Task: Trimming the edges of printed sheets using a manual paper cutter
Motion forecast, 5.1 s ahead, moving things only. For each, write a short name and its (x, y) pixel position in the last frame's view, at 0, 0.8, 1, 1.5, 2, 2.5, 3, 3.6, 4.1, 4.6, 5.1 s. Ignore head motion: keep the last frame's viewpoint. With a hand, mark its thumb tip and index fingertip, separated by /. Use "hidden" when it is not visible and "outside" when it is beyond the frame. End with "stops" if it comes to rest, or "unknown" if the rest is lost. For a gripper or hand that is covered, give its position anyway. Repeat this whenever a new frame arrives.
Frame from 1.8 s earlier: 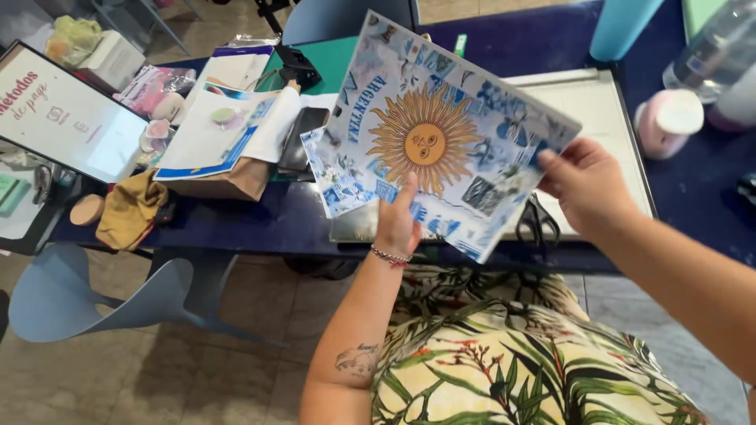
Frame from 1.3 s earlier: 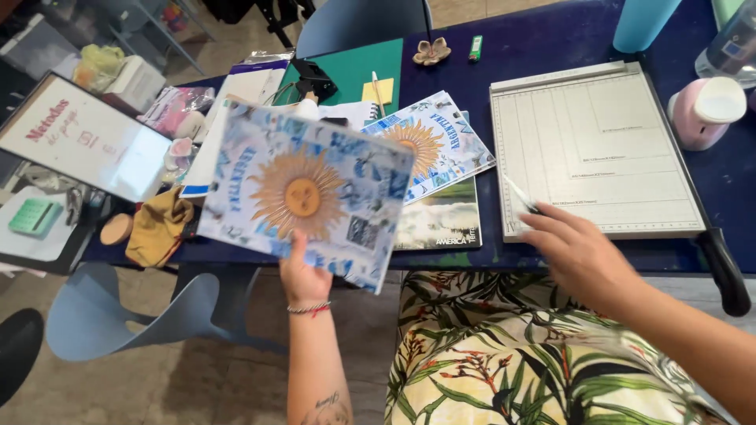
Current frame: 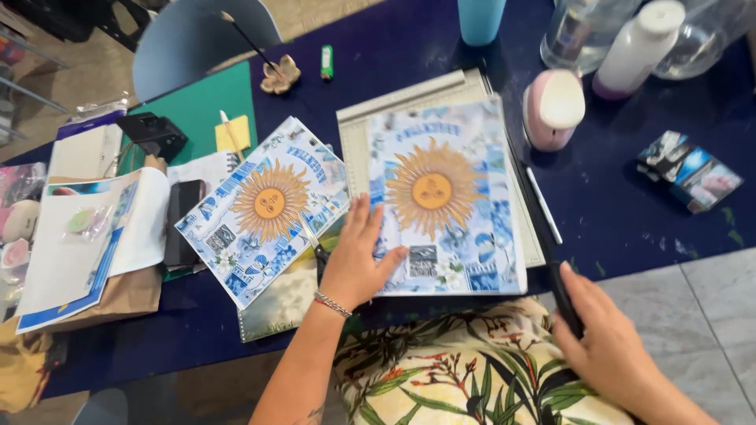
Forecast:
Argentina sun print sheet: (444, 196) (432, 187) (429, 187) (427, 182) (425, 188) (442, 186) (447, 183) stops
paper cutter blade arm with black handle: (553, 266) (579, 200) (578, 188) (573, 201) (573, 201) (584, 173) (585, 149) (585, 137) (585, 136) (582, 138) (558, 249)
silver craft knife: (543, 204) (543, 204) (543, 204) (530, 190) (603, 179) (594, 168) stops
left hand: (405, 248)/(380, 202) (404, 238)/(371, 203) (425, 241)/(397, 196) (504, 251)/(507, 201) (464, 230)/(458, 179) (499, 187)/(476, 102) (506, 182)/(481, 101) (505, 179)/(480, 99) (516, 181)/(484, 99) (512, 191)/(482, 99) (513, 197)/(483, 98)
right hand: (557, 321)/(566, 266) (590, 282)/(629, 241) (592, 255)/(644, 219) (549, 235)/(541, 207) (610, 225)/(605, 205) (589, 224)/(628, 172) (600, 187)/(633, 146) (601, 175)/(632, 131) (596, 176)/(631, 129) (594, 179)/(629, 132) (552, 299)/(581, 272)

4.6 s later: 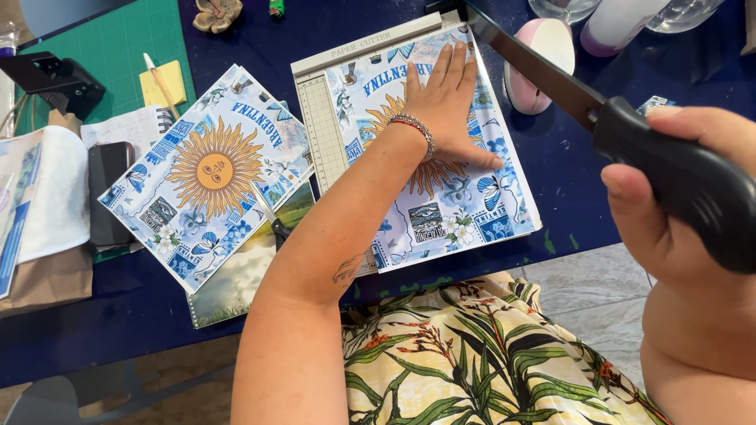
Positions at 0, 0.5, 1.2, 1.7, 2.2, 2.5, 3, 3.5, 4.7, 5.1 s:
Argentina sun print sheet: (430, 151) (431, 151) (434, 153) (432, 155) (412, 165) (375, 179) (395, 152) (399, 156) (421, 169) (417, 170)
paper cutter blade arm with black handle: (608, 123) (549, 233) (566, 224) (586, 197) (595, 192) (601, 151) (600, 147) (601, 146) (600, 153) (603, 154)
left hand: (503, 169)/(474, 58) (504, 176)/(475, 57) (503, 173)/(475, 55) (502, 170)/(474, 55) (470, 199)/(472, 81) (473, 161)/(450, 107) (464, 197)/(479, 150) (467, 228)/(454, 150) (397, 257)/(361, 168) (401, 252)/(375, 160)
right hand: (619, 175)/(664, 118) (540, 286)/(572, 260) (566, 269)/(599, 249) (584, 246)/(626, 215) (591, 243)/(641, 210) (602, 200)/(654, 153) (599, 195)/(648, 149) (603, 193)/(654, 143) (603, 199)/(650, 148) (609, 199)/(651, 147)

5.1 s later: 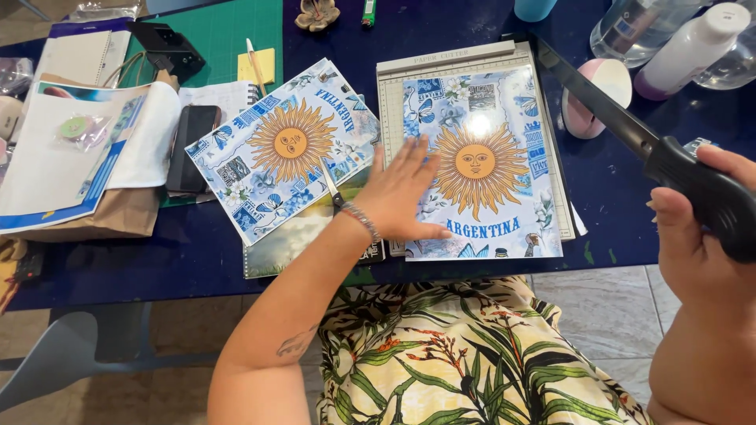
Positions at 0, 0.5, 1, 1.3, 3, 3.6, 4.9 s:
Argentina sun print sheet: (478, 165) (494, 167) (504, 164) (507, 161) (512, 154) (514, 157) (513, 161)
paper cutter blade arm with black handle: (661, 157) (661, 153) (665, 151) (667, 143) hidden (681, 141) (686, 142)
left hand: (452, 236)/(439, 153) (484, 238)/(468, 160) (498, 231)/(477, 157) (501, 229)/(481, 154) (508, 223)/(486, 149) (549, 187)/(534, 94) (558, 183)/(544, 83)
right hand: (664, 196)/(705, 157) (666, 191)/(707, 151) (668, 187)/(710, 147) (672, 181)/(714, 139) unknown

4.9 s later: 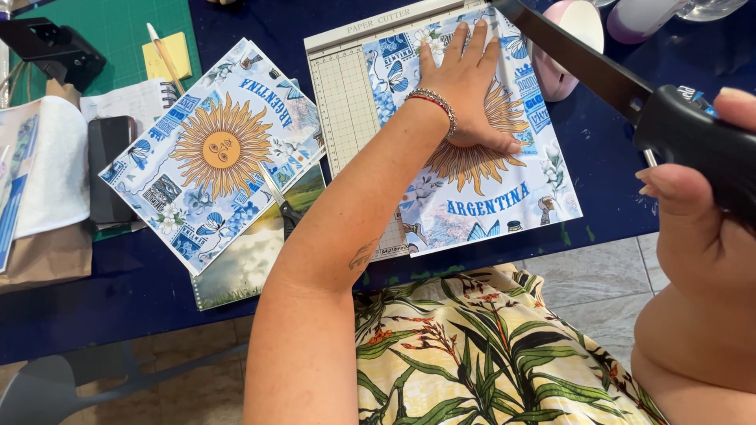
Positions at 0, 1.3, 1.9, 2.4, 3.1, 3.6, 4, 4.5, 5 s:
Argentina sun print sheet: (470, 135) (470, 134) (470, 134) (468, 134) (461, 134) (455, 136) (451, 157) (441, 185) (470, 165)
paper cutter blade arm with black handle: (653, 116) (655, 103) (654, 104) (653, 106) (561, 227) (620, 174) (625, 171) (642, 143) (654, 128)
left hand: (521, 156)/(497, 37) (522, 154)/(494, 34) (519, 155)/(494, 33) (518, 157)/(493, 34) (523, 157)/(497, 33) (519, 154)/(491, 38) (447, 146)/(425, 100) (452, 238)/(451, 178) (494, 181)/(476, 77)
right hand: (666, 170)/(719, 108) (670, 149)/(716, 94) (671, 153)/(692, 122) (667, 162)/(700, 117) (560, 277)/(585, 253) (636, 239)/(672, 207) (634, 229)/(683, 196) (661, 194)/(714, 146) (677, 185)/(726, 126)

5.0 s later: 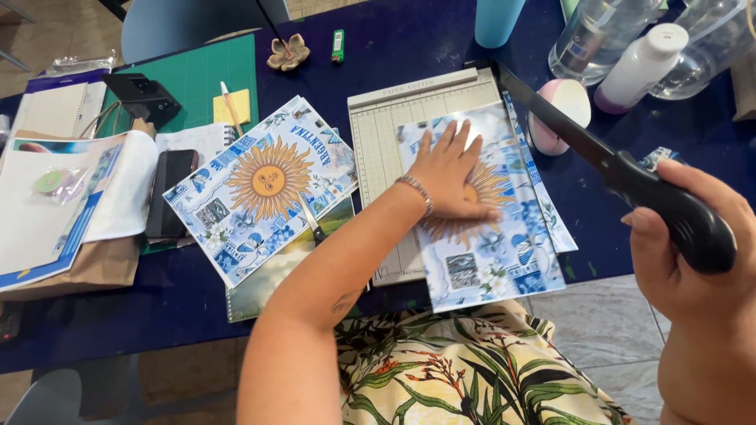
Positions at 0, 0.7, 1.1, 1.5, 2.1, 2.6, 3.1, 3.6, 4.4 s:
Argentina sun print sheet: (478, 207) (490, 179) (488, 177) (486, 175) (487, 173) (488, 173) (490, 174) (481, 175) (461, 181)
paper cutter blade arm with black handle: (619, 171) (611, 168) (621, 139) (627, 135) (630, 127) (624, 125) (591, 236) (560, 262) (570, 258)
blue printed paper strips: (541, 183) (541, 183) (541, 183) (541, 183) (541, 183) (541, 183) (541, 183) (541, 183) (544, 164)
left hand: (499, 219)/(483, 137) (513, 188)/(494, 109) (514, 188)/(493, 108) (512, 185)/(492, 107) (514, 188)/(492, 105) (515, 195)/(493, 105) (518, 195)/(493, 105) (518, 193)/(498, 103) (487, 243)/(482, 196)
right hand: (641, 214)/(671, 171) (653, 222)/(677, 178) (676, 182)/(698, 136) (690, 181)/(709, 139) (690, 172)/(680, 156) (685, 172)/(703, 128) (607, 288)/(635, 267) (561, 308)/(576, 294) (583, 240)/(566, 230)

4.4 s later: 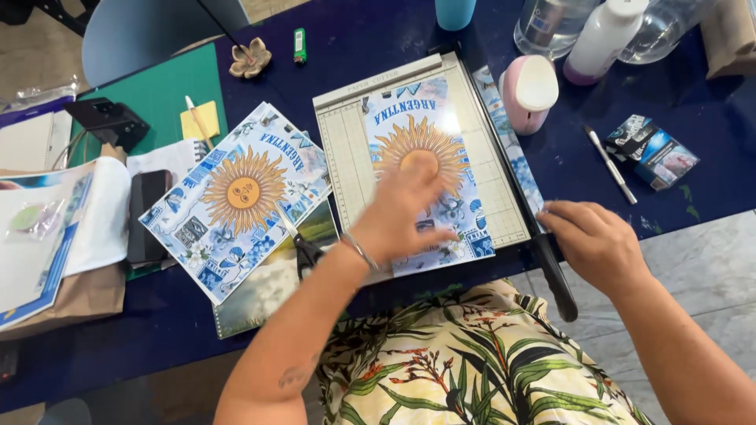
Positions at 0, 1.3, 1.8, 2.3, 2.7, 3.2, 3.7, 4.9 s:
stack of Argentina sun print sheets: (235, 201) (235, 201) (235, 201) (257, 187) (262, 185) (255, 185) (173, 199) (357, 202)
blue printed paper strips: (510, 148) (535, 184) (456, 243) (503, 209) (493, 214) (499, 217) (450, 200) hidden
left hand: (459, 235)/(451, 187) (524, 274)/(562, 238) (433, 306)/(443, 281) (226, 265)/(182, 254) (213, 258)/(194, 240) (207, 265)/(185, 251) (159, 296)/(130, 290) (213, 293)/(220, 282)
right hand: (558, 220)/(539, 212) (607, 293)/(602, 285) (446, 261)/(447, 251) (497, 180)/(483, 167) (478, 206)/(476, 174) (488, 204)/(484, 172) (433, 213)/(440, 162) (412, 234)/(423, 234)

